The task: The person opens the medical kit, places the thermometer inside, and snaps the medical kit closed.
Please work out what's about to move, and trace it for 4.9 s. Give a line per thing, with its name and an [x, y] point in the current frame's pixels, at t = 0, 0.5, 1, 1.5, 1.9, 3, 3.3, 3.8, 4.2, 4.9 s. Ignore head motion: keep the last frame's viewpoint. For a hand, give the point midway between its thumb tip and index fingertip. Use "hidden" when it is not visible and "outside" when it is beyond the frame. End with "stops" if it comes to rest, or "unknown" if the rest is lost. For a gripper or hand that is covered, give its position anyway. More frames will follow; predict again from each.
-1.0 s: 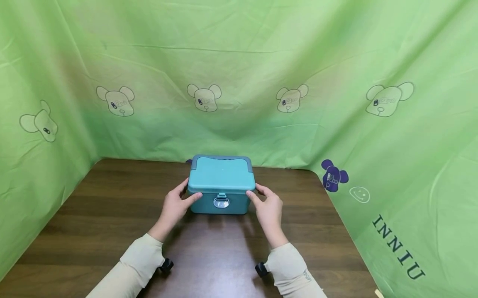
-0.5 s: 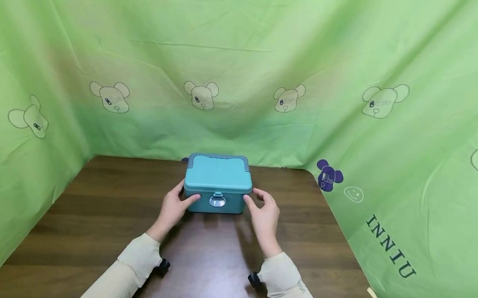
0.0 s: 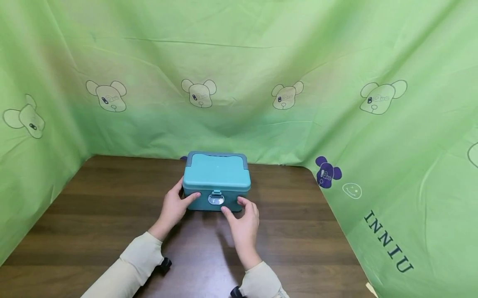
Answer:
right hand: [243, 203] [228, 201] [227, 199] [228, 196] stops

